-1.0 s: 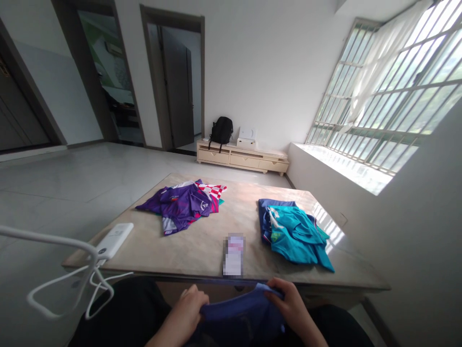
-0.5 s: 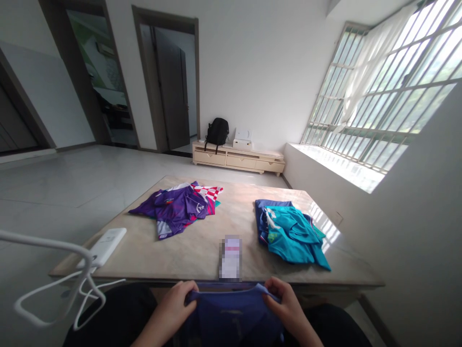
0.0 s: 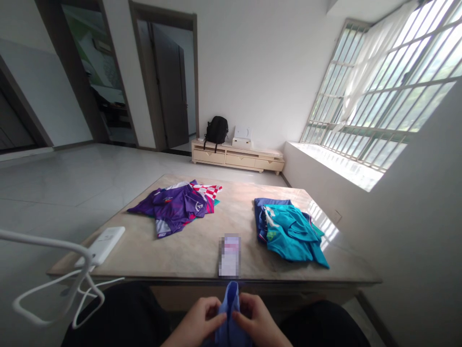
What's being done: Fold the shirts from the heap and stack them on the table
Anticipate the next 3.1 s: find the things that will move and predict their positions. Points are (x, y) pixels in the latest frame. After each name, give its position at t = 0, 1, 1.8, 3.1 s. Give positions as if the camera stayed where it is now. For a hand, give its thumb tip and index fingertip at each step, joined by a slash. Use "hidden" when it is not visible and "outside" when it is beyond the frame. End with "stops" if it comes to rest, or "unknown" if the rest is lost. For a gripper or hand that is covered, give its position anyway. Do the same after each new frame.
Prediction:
left hand: (230, 313)/(223, 319) (219, 315)/(226, 320) (217, 302)/(222, 296) (226, 303)/(227, 294)
right hand: (232, 313)/(233, 316) (243, 316)/(236, 301) (238, 321)/(231, 313) (230, 315)/(234, 315)

